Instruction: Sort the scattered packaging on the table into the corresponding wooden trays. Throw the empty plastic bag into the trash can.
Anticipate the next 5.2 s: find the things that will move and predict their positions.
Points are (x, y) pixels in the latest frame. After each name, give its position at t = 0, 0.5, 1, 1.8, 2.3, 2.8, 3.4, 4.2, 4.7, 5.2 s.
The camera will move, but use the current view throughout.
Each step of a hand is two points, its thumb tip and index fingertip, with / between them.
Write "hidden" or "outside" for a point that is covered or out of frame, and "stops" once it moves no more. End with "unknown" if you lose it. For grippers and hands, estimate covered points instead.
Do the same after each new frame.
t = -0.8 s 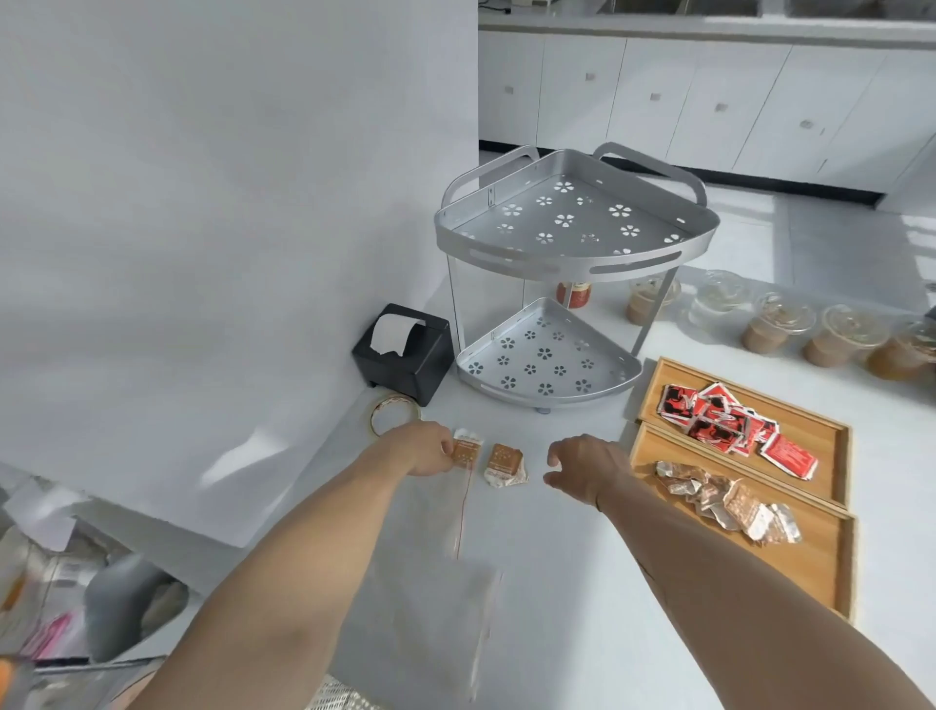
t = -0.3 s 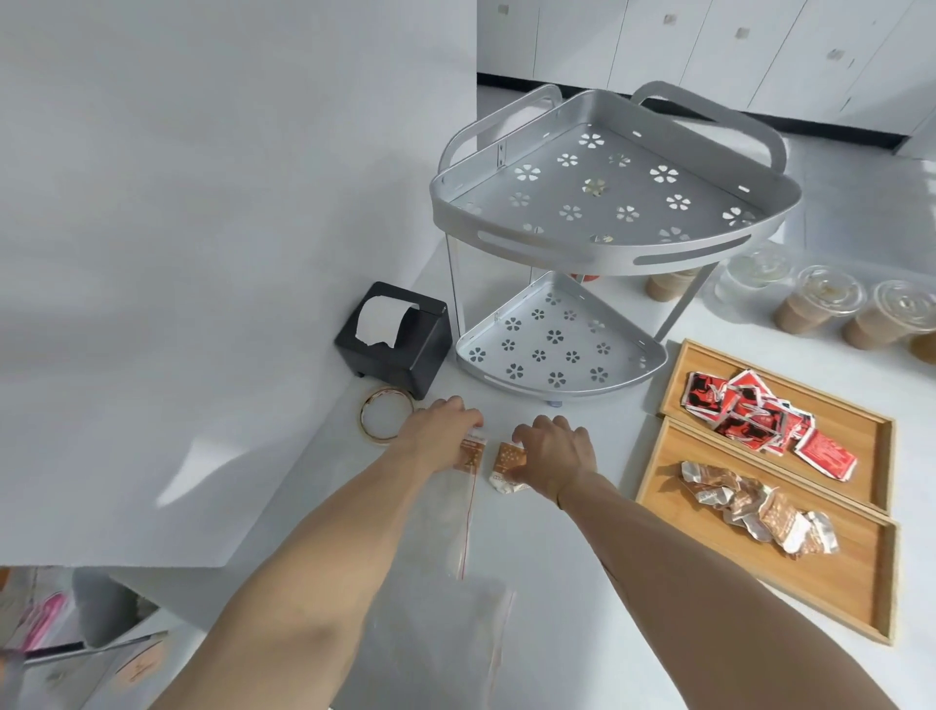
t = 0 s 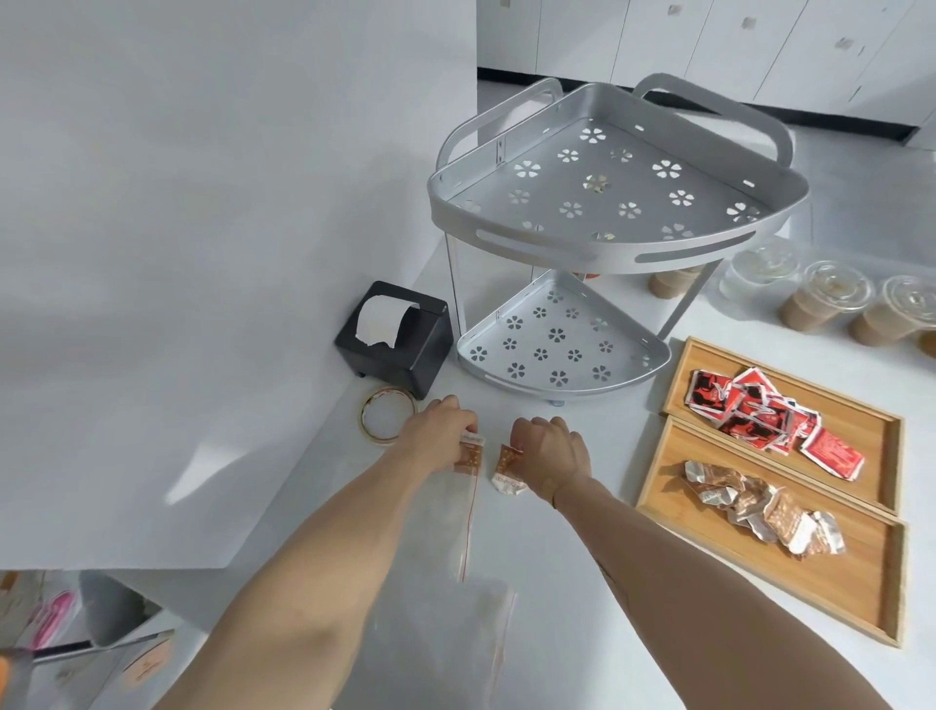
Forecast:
clear-wrapped brown biscuit packet: (468, 455) (514, 443) (527, 487) (652, 525) (714, 514) (712, 498) stops
clear-wrapped brown biscuit packet: (509, 468) (586, 468) (638, 577) (828, 643) (862, 612) (820, 561) (832, 565) (828, 581) stops
left hand: (460, 445)/(471, 429) (508, 440)/(519, 428) (510, 483)/(514, 471) (641, 520)/(661, 513) (699, 499)/(720, 499) (705, 489)/(719, 474) (718, 500)/(701, 464) (666, 563)/(633, 523) (480, 582)/(457, 546) (345, 632)/(326, 591)
right hand: (518, 455)/(517, 441) (587, 474)/(585, 455) (650, 573)/(636, 548) (835, 635)/(818, 609) (877, 599)/(861, 588) (835, 550)/(823, 528) (845, 553)/(861, 528) (806, 597)/(797, 580) (628, 564)/(630, 546) (489, 551)/(493, 526)

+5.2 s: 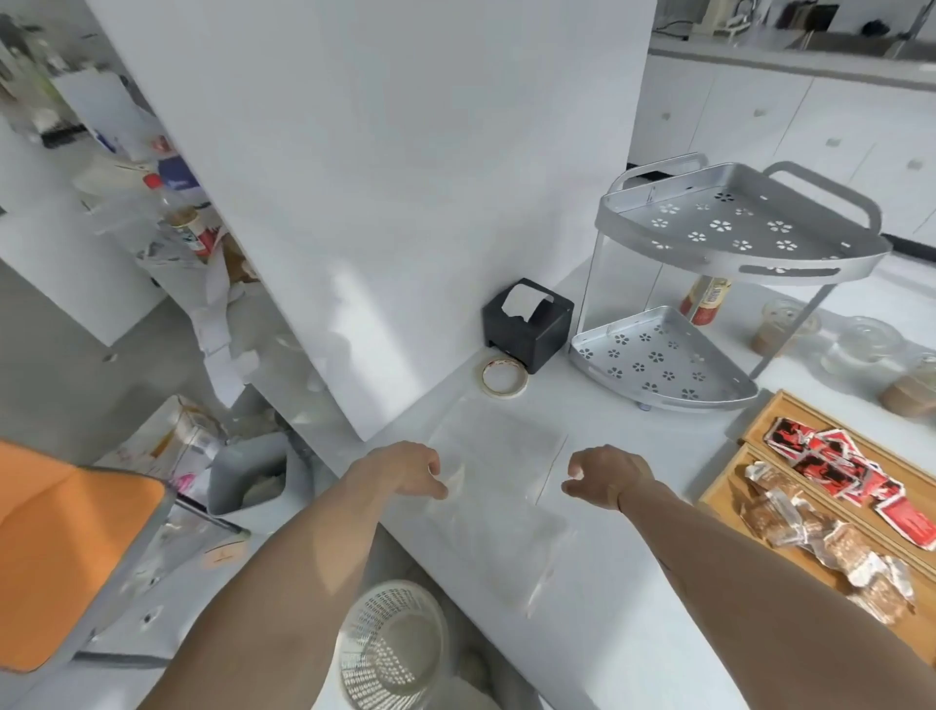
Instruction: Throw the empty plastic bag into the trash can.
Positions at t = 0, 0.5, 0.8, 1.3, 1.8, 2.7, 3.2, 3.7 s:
clear zip bag with red strip: (500, 444) (500, 444) (500, 444) (525, 457) (459, 479) (330, 622) (385, 645) (396, 639)
clear zip bag with red strip: (500, 539) (500, 539) (504, 544) (514, 559) (425, 597) outside (345, 683) (381, 661)
left hand: (446, 492)/(434, 471) (460, 488)/(435, 478) (457, 496)/(446, 481) (447, 500)/(446, 496) (349, 566)/(349, 571) outside (334, 706)/(330, 693) (380, 678)/(375, 672)
right hand: (566, 476)/(571, 467) (532, 463)/(557, 449) (554, 470)/(568, 433) (576, 461)/(576, 459) (501, 485)/(500, 478) (369, 624)/(363, 603) (411, 637)/(403, 626) (415, 640)/(409, 629)

